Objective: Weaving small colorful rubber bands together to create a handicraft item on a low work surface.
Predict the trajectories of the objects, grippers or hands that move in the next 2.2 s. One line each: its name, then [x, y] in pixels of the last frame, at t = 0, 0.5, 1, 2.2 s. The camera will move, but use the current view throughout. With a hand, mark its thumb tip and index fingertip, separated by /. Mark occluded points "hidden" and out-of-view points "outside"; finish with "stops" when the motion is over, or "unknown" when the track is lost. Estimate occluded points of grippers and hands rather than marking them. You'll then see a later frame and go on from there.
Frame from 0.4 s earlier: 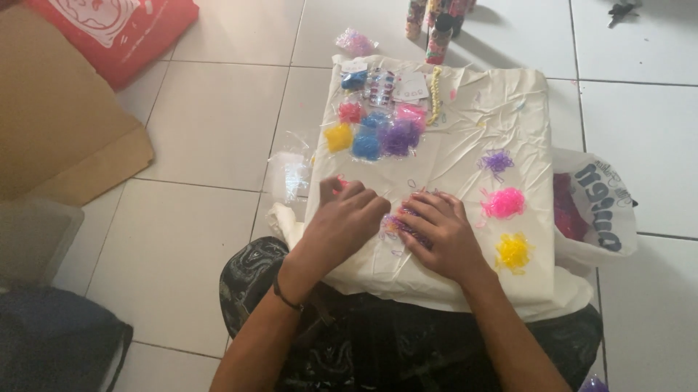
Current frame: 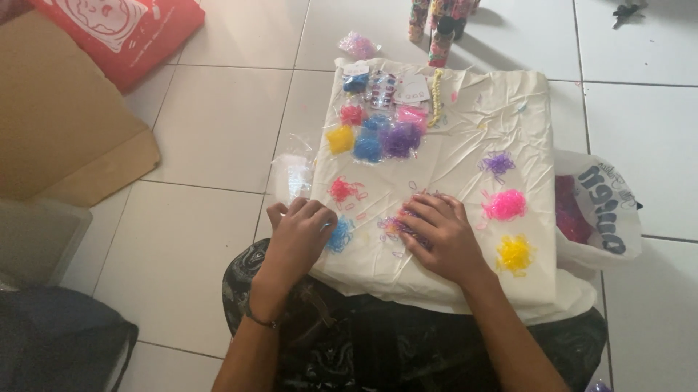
left hand: [333, 222]/[336, 220] [361, 210]/[361, 206] [357, 200]/[355, 185] [338, 220]/[345, 220]

